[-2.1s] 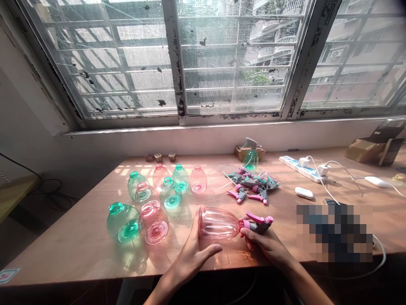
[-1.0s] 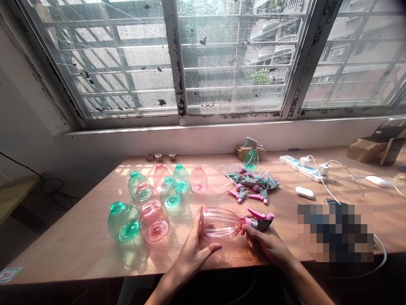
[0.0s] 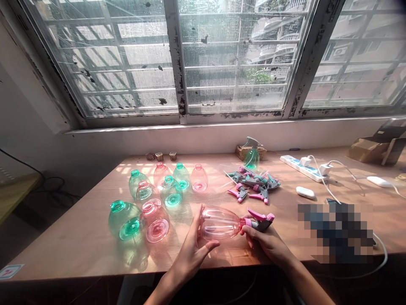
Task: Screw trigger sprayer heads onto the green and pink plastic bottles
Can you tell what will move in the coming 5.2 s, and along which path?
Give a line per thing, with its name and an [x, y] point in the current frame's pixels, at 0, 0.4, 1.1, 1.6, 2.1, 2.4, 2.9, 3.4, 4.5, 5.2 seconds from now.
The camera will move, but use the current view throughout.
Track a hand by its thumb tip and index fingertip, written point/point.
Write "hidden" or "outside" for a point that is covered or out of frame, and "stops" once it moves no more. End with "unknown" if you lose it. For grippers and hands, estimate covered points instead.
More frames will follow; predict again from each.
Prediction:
right hand: [243, 226]/[240, 228] [243, 227]/[244, 235] [242, 226]/[241, 229] [242, 227]/[243, 236] [241, 228]/[242, 232] [242, 226]/[240, 229] [243, 226]/[239, 223] [244, 226]/[242, 228] [243, 228]/[243, 234] [242, 229]/[242, 236]

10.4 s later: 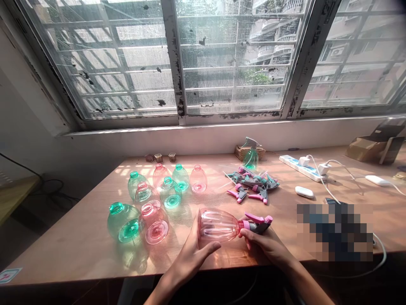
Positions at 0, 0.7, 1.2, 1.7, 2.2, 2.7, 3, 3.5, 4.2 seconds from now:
right hand: [241, 228]/[241, 237] [241, 229]/[243, 236] [242, 227]/[239, 225] [242, 227]/[239, 227] [242, 227]/[239, 224] [241, 229]/[241, 229] [241, 228]/[238, 225] [241, 228]/[241, 231] [241, 227]/[239, 230]

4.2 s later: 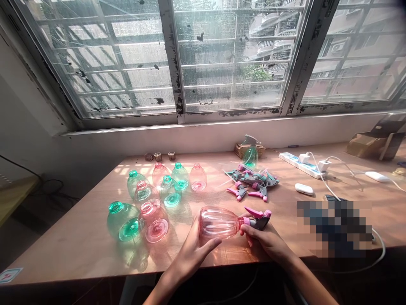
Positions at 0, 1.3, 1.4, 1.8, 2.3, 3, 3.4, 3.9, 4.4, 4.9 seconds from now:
right hand: [241, 225]/[239, 228] [241, 223]/[240, 220] [241, 224]/[239, 222] [241, 224]/[238, 224] [243, 220]/[241, 218] [243, 222]/[242, 220] [243, 221]/[242, 220] [242, 223]/[240, 222] stops

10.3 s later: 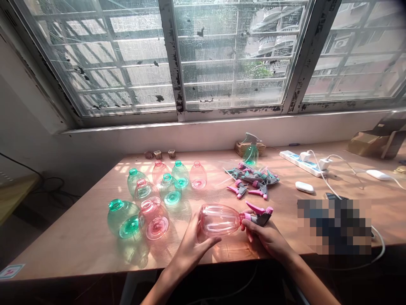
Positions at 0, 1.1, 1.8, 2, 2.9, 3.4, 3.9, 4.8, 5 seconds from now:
left hand: [220, 235]/[207, 203] [217, 232]/[205, 204] [211, 227]/[205, 203] [212, 227]/[204, 203] unknown

